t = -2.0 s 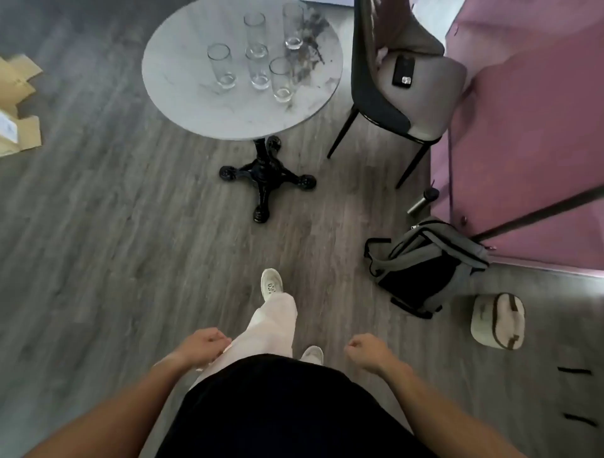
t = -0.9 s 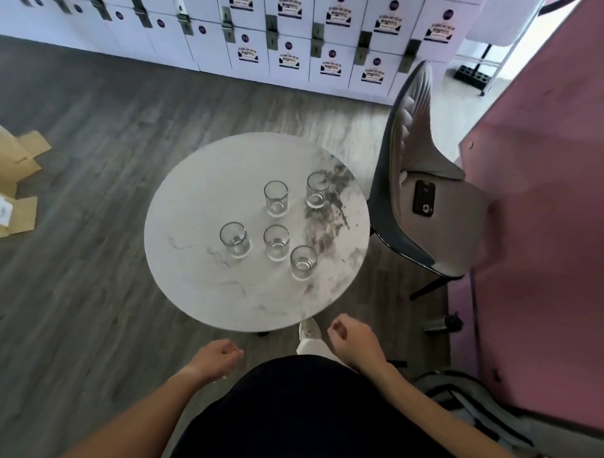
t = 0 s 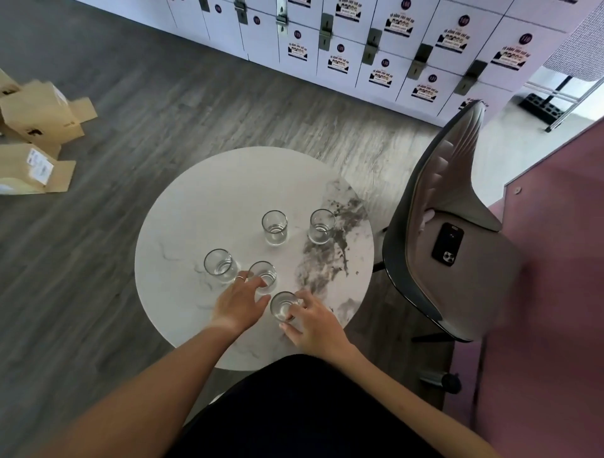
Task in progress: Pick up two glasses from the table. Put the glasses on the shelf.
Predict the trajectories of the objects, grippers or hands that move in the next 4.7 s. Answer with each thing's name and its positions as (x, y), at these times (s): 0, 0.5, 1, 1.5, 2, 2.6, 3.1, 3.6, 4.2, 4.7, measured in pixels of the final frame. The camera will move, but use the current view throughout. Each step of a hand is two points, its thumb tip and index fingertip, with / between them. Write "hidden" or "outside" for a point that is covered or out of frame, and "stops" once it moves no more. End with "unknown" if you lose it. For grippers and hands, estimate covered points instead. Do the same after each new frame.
clear drinking glass: (285, 307) (264, 322) (12, 347) outside outside hidden hidden hidden hidden hidden
clear drinking glass: (262, 277) (217, 332) outside outside hidden hidden hidden hidden hidden hidden
left hand: (268, 294)/(263, 284) (218, 353)/(211, 350) outside outside unknown
right hand: (283, 324)/(290, 315) (258, 341)/(265, 331) outside/(20, 345) outside outside unknown

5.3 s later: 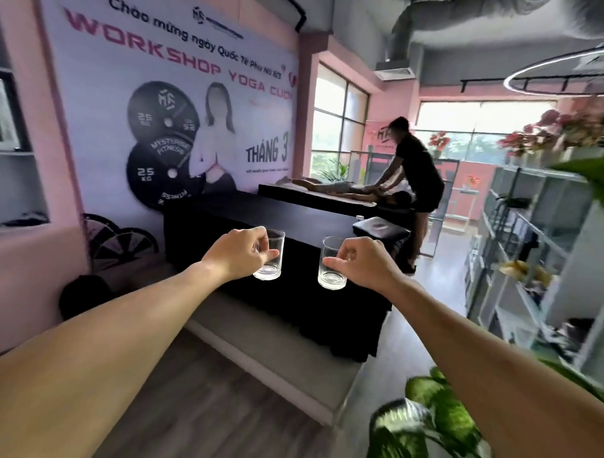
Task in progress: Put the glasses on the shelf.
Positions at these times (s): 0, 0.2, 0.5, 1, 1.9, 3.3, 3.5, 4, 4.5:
clear drinking glass: (333, 263) (305, 242) (274, 222) (245, 201) (187, 175) (32, 155) outside outside outside
clear drinking glass: (269, 255) (255, 238) (233, 218) (213, 196) (162, 173) (5, 153) outside outside outside
left hand: (276, 250)/(263, 252) (260, 233)/(248, 236) (237, 216)/(228, 217) (216, 194)/(210, 194) (166, 171)/(160, 172) (9, 152)/(3, 153) outside outside outside
right hand: (322, 258)/(339, 264) (296, 239)/(309, 243) (269, 220)/(278, 223) (240, 198)/(247, 200) (183, 174)/(189, 175) (28, 155)/(35, 156) outside outside outside

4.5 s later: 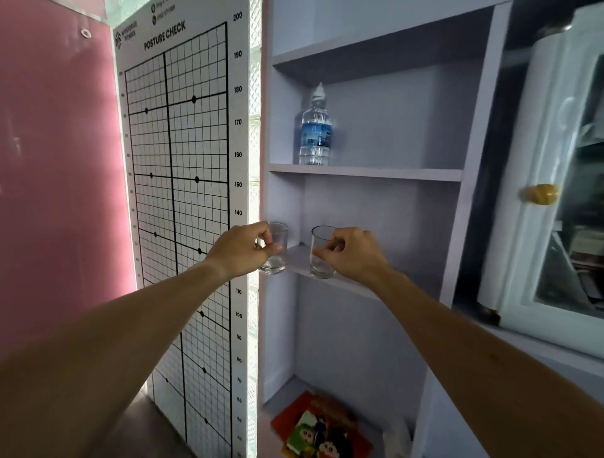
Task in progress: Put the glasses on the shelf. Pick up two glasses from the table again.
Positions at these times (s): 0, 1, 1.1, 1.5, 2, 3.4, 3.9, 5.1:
clear drinking glass: (324, 252) (307, 233) (307, 234) (304, 232) (305, 232) hidden hidden hidden
clear drinking glass: (274, 248) (283, 242) (282, 242) (282, 241) (289, 236) hidden hidden hidden
left hand: (280, 247)/(268, 248) (291, 238)/(276, 234) (292, 238)/(276, 233) (290, 236)/(279, 227) (295, 234)/(282, 223) outside outside outside
right hand: (314, 250)/(329, 256) (300, 232)/(316, 229) (303, 232)/(312, 233) (308, 238)/(301, 234) (317, 238)/(309, 236) outside outside outside

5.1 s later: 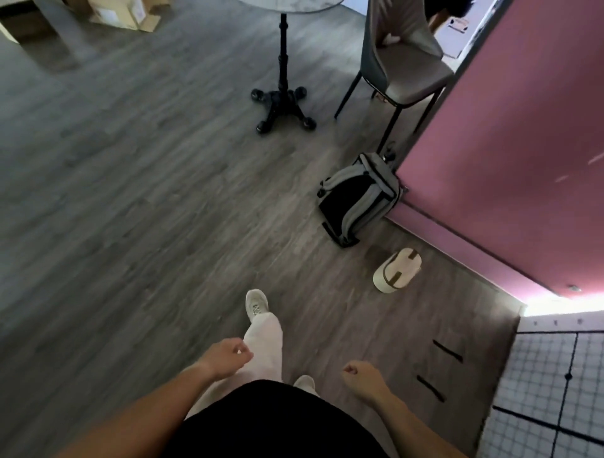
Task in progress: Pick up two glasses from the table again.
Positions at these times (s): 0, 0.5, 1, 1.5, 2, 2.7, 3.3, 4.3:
left hand: (253, 351)/(247, 356) (236, 232)/(231, 237) (246, 162)/(241, 163) (278, 82)/(276, 85) (274, 28)/(273, 30) outside outside outside
right hand: (343, 369)/(345, 382) (321, 251)/(318, 258) (322, 170)/(318, 176) (325, 104)/(324, 107) (318, 44)/(317, 50) outside outside outside

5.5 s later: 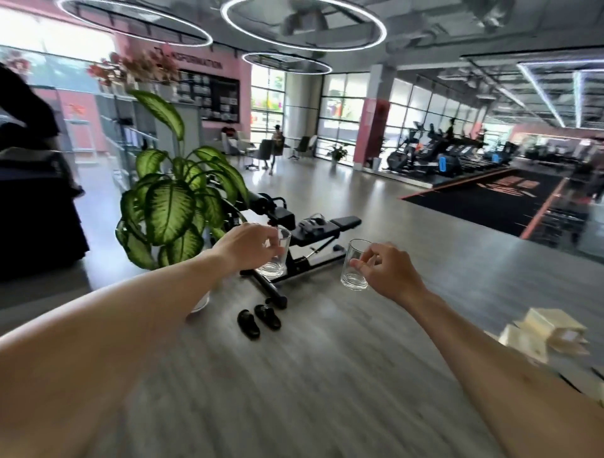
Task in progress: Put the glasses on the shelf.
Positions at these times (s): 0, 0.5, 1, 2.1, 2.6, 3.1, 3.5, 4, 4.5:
clear drinking glass: (275, 252) (197, 199) (159, 165) (84, 141) (35, 131) outside outside outside outside
clear drinking glass: (357, 264) (260, 202) (211, 169) (127, 141) (75, 131) (12, 123) outside outside outside
left hand: (284, 250)/(276, 251) (204, 193)/(199, 196) (166, 163)/(160, 165) (86, 138)/(82, 141) (38, 131)/(34, 132) outside outside outside outside
right hand: (351, 263)/(362, 266) (254, 199)/(261, 200) (206, 168)/(213, 171) (121, 141)/(125, 142) (70, 133)/(76, 133) (3, 123)/(9, 124) outside outside outside

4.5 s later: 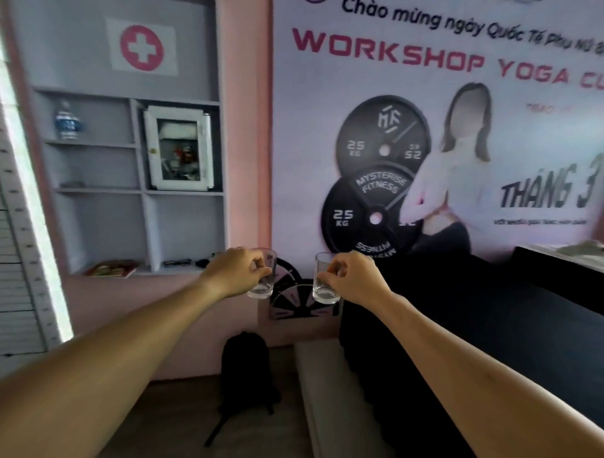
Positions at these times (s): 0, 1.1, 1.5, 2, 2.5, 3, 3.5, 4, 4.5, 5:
clear drinking glass: (261, 273) (116, 220) (104, 210) (85, 193) (71, 177) stops
clear drinking glass: (327, 278) (161, 219) (139, 205) (112, 186) (96, 176) (94, 176) stops
left hand: (267, 268)/(260, 272) (122, 218)/(117, 221) (109, 208)/(103, 211) (89, 190)/(84, 193) (74, 175)/(70, 177) (74, 174)/(69, 176) (74, 175)/(70, 178) (73, 175)/(70, 178) (75, 175)/(69, 174) (76, 179)/(65, 165)
right hand: (315, 273)/(324, 276) (155, 219)/(162, 219) (135, 205)/(140, 206) (107, 184)/(111, 185) (93, 175)/(97, 176) (91, 175)/(93, 176) (87, 175)/(92, 171) (96, 177)/(96, 178) (96, 179)/(91, 177) (92, 178)/(90, 177)

